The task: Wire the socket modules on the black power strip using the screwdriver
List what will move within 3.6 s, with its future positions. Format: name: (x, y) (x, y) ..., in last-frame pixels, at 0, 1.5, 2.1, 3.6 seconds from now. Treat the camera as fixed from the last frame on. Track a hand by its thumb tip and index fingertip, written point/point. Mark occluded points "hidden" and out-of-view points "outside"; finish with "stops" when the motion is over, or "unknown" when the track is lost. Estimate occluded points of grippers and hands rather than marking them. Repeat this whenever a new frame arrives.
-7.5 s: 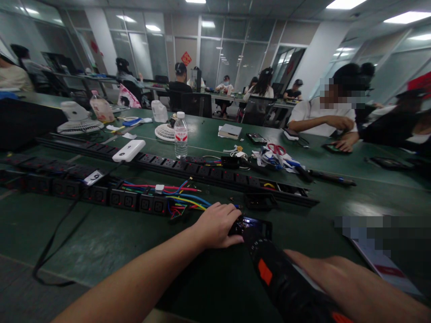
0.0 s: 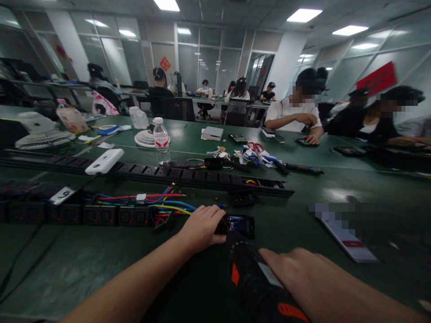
black and orange cordless screwdriver: (253, 276) (253, 281) (254, 282) (257, 285)
right hand: (280, 319)/(263, 280) (280, 318)/(261, 278) outside/(259, 276) (289, 309)/(260, 274)

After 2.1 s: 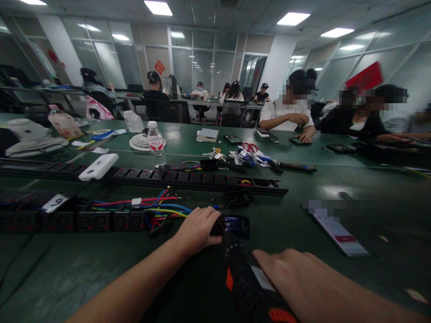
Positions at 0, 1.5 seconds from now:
right hand: (280, 319)/(252, 274) (280, 304)/(253, 273)

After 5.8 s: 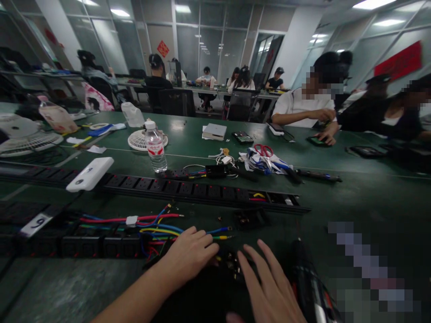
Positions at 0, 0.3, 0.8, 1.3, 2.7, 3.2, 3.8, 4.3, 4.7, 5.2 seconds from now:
right hand: (242, 294)/(240, 251) (228, 272)/(226, 248) (231, 272)/(231, 250) (231, 267)/(233, 250) (233, 273)/(226, 258) (230, 273)/(225, 260) (226, 267)/(226, 258) (226, 268)/(225, 256) (224, 266)/(225, 255) (228, 272)/(227, 262)

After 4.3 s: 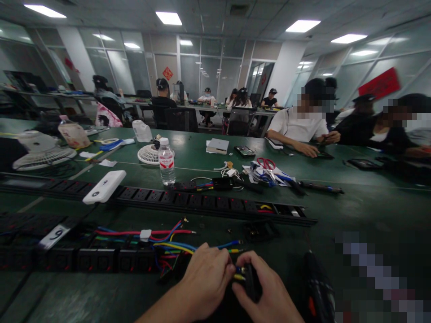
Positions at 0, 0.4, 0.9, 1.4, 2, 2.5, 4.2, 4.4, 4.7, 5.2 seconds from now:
black socket module with wires: (251, 281) (250, 282) (254, 284) (252, 288) (247, 288) (248, 288) (255, 292) stops
left hand: (230, 264)/(228, 271) (229, 263)/(227, 270) (231, 267)/(229, 273) (232, 269)/(230, 274) (232, 269)/(225, 278) (231, 266)/(224, 278) (235, 270)/(226, 282) (235, 271)/(226, 283) (236, 271)/(228, 283) (235, 270)/(233, 280)
right hand: (241, 281)/(239, 268) (240, 278)/(240, 266) (245, 284)/(242, 274) (246, 286)/(243, 272) (244, 281)/(242, 272) (235, 279)/(241, 270) (240, 297)/(248, 276) (245, 306)/(246, 278) (241, 312)/(245, 278) (243, 298)/(245, 273)

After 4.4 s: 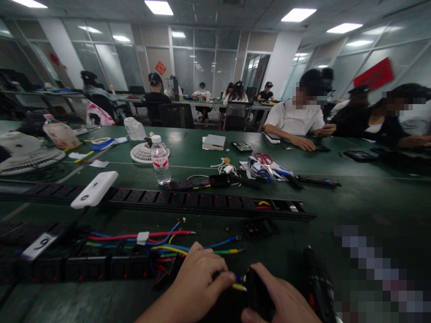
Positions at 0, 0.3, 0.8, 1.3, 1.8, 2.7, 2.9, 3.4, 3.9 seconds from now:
black socket module with wires: (257, 293) (256, 295) (255, 293) (258, 296) (258, 300) (236, 296) (236, 298) (236, 298) (232, 294)
left hand: (233, 273)/(225, 285) (234, 273)/(227, 285) (234, 271)/(231, 282) (233, 270)/(227, 283) (233, 269)/(229, 282) (231, 269)/(228, 279) (231, 268)/(227, 277) (229, 264)/(228, 274) (228, 263)/(226, 272)
right hand: (244, 309)/(245, 278) (241, 314)/(243, 278) (243, 300)/(243, 273) (248, 297)/(252, 272) (258, 319)/(248, 281) (237, 276)/(241, 282) (243, 275)/(243, 281) (252, 280)/(246, 283) (254, 285)/(242, 277)

